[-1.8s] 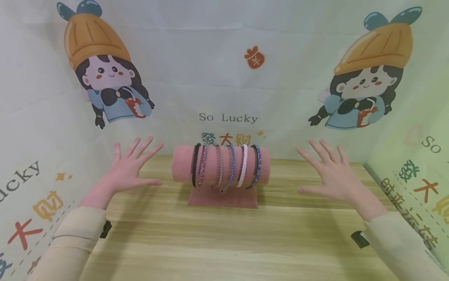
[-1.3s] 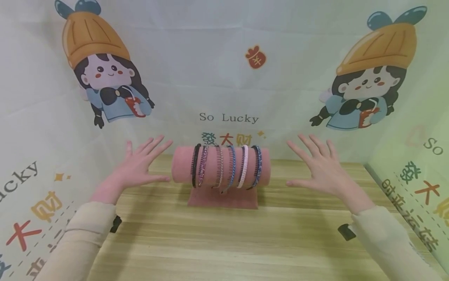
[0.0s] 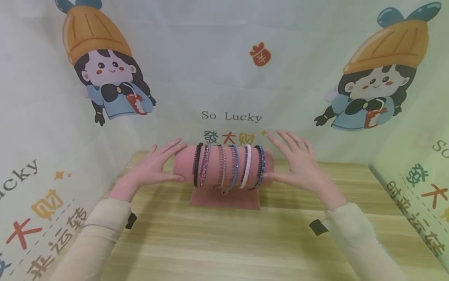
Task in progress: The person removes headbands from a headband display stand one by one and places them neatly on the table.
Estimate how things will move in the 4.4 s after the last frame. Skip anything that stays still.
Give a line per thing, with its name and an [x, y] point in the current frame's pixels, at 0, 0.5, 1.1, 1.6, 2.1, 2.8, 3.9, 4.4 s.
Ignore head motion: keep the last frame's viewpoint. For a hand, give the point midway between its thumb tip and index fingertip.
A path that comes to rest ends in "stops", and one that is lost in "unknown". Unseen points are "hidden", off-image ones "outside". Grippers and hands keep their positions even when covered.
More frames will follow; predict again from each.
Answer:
right hand: [258, 154] [252, 155] [249, 152] [249, 154] [250, 156] [249, 158] [254, 158] [259, 160]

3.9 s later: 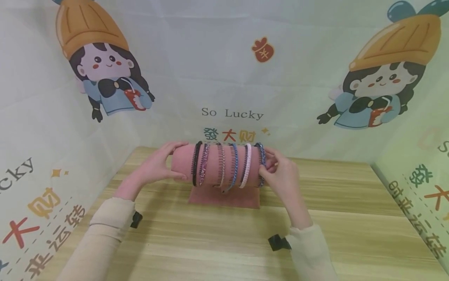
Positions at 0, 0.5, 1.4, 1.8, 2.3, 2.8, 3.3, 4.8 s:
black headband with blue rhinestones: [263, 159] [269, 158] [274, 155] [279, 155] [287, 151] [294, 146] [300, 142] [297, 132]
right hand: [255, 157] [259, 159] [264, 158] [268, 159] [276, 156] [282, 155] [286, 152] [295, 149]

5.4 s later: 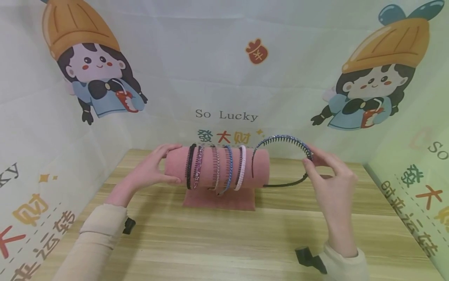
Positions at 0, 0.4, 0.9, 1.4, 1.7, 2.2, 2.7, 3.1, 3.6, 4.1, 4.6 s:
black headband with blue rhinestones: [291, 140] [294, 145] [298, 150] [298, 153] [296, 155] [292, 154] [290, 151] [289, 159] [285, 166] stops
right hand: [295, 151] [299, 153] [304, 155] [303, 159] [301, 159] [293, 157] [288, 153] [286, 159] [281, 166] [279, 170] [279, 170]

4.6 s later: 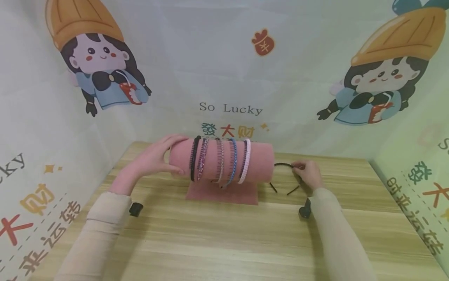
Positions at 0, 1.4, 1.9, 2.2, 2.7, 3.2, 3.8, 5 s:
right hand: [282, 165] [281, 164] [285, 158] [287, 152] [289, 141] [282, 131] [268, 130] [247, 141]

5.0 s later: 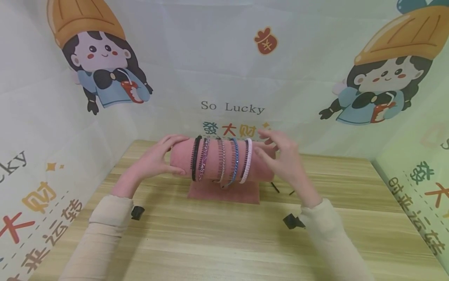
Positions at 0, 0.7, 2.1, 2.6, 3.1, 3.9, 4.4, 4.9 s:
white toothed headband: [249, 158] [249, 156] [252, 157] [256, 156] [258, 155] [263, 152] [267, 151] [263, 148]
right hand: [249, 140] [243, 148] [239, 159] [244, 156] [247, 155] [252, 151] stops

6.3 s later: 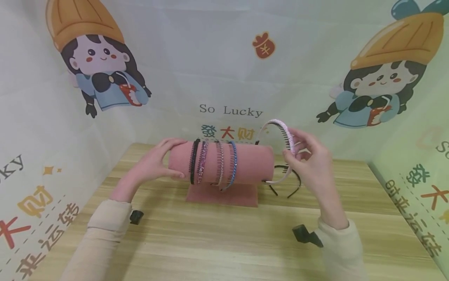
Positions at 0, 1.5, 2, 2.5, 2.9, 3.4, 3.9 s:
white toothed headband: [288, 136] [296, 130] [301, 129] [309, 136] [312, 137] [317, 136] [320, 132]
right hand: [277, 140] [293, 140] [301, 136] [305, 136] [306, 138] [310, 138] [314, 135]

